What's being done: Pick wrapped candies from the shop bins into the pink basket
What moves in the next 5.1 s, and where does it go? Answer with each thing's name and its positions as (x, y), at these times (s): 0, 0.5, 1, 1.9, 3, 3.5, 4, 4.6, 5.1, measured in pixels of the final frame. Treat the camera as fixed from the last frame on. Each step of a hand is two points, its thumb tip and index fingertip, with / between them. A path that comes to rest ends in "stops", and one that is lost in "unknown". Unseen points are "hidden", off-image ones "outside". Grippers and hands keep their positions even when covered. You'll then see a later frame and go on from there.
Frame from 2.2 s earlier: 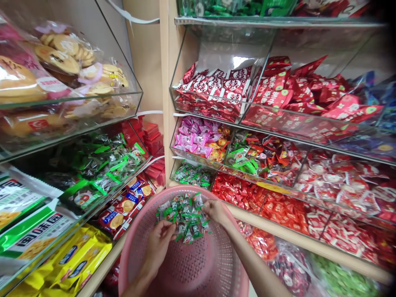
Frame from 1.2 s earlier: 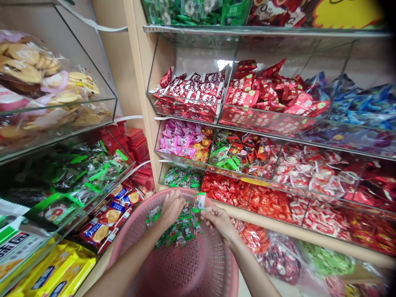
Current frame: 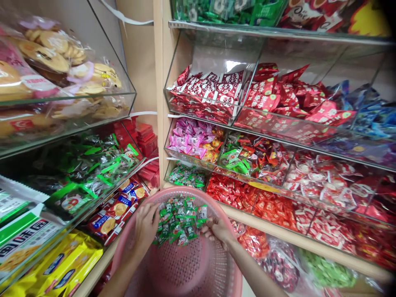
green-edged wrapped candy: hidden hidden hidden hidden (181, 210) (173, 239) (162, 217) (166, 211) (170, 204)
left hand: (158, 211)/(162, 206) (163, 214)/(168, 209) (164, 215)/(169, 209) (162, 216)/(167, 210) (173, 207)/(173, 210) (168, 234)/(168, 237) (160, 214)/(157, 209) (165, 214)/(166, 206) (157, 219)/(161, 212)
right hand: (203, 219)/(206, 223) (198, 214)/(201, 219) (203, 212)/(203, 207) (197, 177)/(197, 179) (189, 214)/(192, 217) (180, 238)/(185, 243) (166, 216)/(171, 222) (166, 206)/(169, 213) (180, 194)/(180, 203)

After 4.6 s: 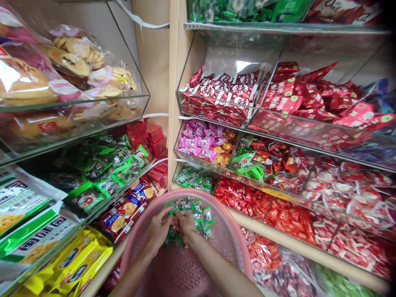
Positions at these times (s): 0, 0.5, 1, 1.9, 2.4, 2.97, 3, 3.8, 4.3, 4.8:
green-edged wrapped candy: (174, 213) (178, 206) hidden hidden hidden hidden hidden hidden hidden hidden
green-edged wrapped candy: hidden hidden hidden (180, 190) (183, 221) (187, 245) (187, 245) (191, 222) (188, 220) (186, 224)
left hand: (172, 216)/(174, 208) (165, 221)/(168, 213) (159, 251)/(166, 242) (160, 225)/(165, 220) (179, 228)/(179, 228) (182, 247)/(179, 258) (182, 247)/(178, 258) (178, 246)/(179, 251) stops
right hand: (174, 207)/(176, 215) (189, 197)/(188, 205) (187, 187)/(190, 186) (189, 192)/(190, 195) (192, 223)/(190, 226) (197, 241)/(198, 246) (197, 241)/(198, 246) (193, 217)/(197, 221) (189, 214)/(192, 219) (186, 217)/(189, 226)

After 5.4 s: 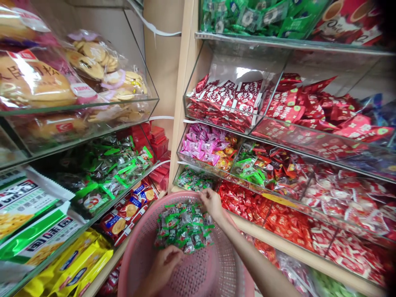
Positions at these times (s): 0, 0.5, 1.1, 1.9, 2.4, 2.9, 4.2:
green-edged wrapped candy: hidden hidden (189, 197) (191, 225) (190, 224) (185, 246) (201, 248)
left hand: (184, 253)/(183, 260) (182, 253)/(179, 261) (177, 228)/(179, 232) (188, 215)/(185, 224) (185, 213)/(181, 225) (185, 231)/(181, 243) (186, 276)/(189, 268)
right hand: (199, 193)/(200, 198) (185, 189)/(186, 187) (192, 193)/(189, 197) (198, 237)/(194, 242) (198, 238)/(194, 245) (192, 256)/(188, 251) (198, 241)/(206, 241)

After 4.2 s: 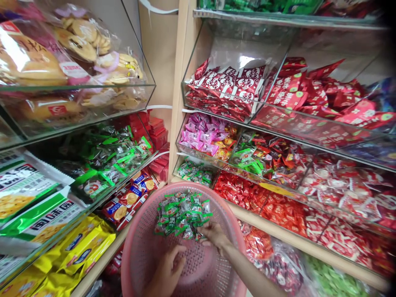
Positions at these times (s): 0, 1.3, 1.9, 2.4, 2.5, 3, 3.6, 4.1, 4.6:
green-edged wrapped candy: (199, 233) (200, 225) hidden hidden hidden hidden hidden hidden hidden
green-edged wrapped candy: hidden hidden hidden hidden hidden (197, 180) (193, 207) (188, 206) (189, 214)
left hand: (184, 257)/(187, 251) (186, 259)/(190, 257) (184, 257)/(187, 254) (183, 252)/(185, 252) (182, 251)/(185, 251) (180, 236)/(184, 236) (187, 206)/(188, 204) (179, 201)/(183, 198) (184, 208)/(183, 212)
right hand: (196, 226)/(204, 227) (199, 222)/(205, 224) (199, 179)/(199, 181) (194, 183)/(196, 181) (195, 181)/(197, 180) (204, 179)/(200, 176) (205, 205)/(197, 200) (198, 212)/(196, 206) (191, 227)/(193, 232)

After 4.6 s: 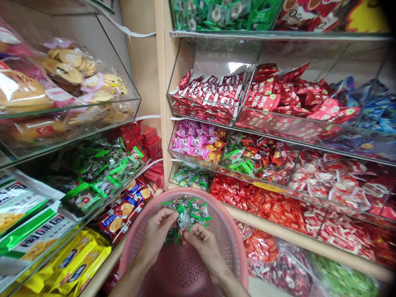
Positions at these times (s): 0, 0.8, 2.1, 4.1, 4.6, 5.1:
green-edged wrapped candy: (183, 220) (189, 226) (206, 211) hidden hidden hidden
left hand: (178, 214)/(178, 219) (188, 220)/(187, 223) (202, 213)/(201, 201) (202, 271)/(206, 251) unknown
right hand: (186, 233)/(188, 238) (193, 239)/(194, 244) (212, 215)/(211, 223) (192, 183)/(194, 181) (189, 185)/(194, 183) (193, 182)/(198, 181)

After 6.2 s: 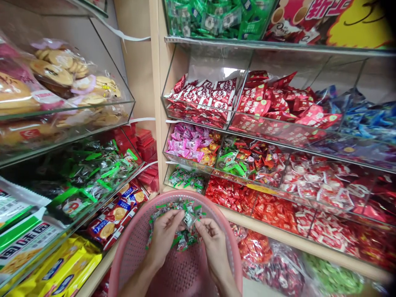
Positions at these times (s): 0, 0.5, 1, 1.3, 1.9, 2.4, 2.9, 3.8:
pink plastic basket: (176, 261) (176, 261) (176, 261) (176, 261) (176, 261) (176, 261) (176, 261) (184, 255)
green-edged wrapped candy: (190, 219) (189, 219) (192, 231) (195, 239) (203, 237) (198, 209) hidden hidden
left hand: (184, 214)/(186, 214) (182, 211)/(183, 217) (187, 219)/(186, 226) (192, 235)/(190, 229) (198, 237)/(197, 231) (180, 239)/(180, 237) (170, 237)/(170, 233) (129, 261)/(126, 245)
right hand: (197, 223)/(198, 226) (197, 227)/(197, 232) (199, 236)/(199, 244) (202, 242)/(201, 248) (205, 241)/(205, 242) (198, 211)/(199, 210) (196, 209)/(198, 208) unknown

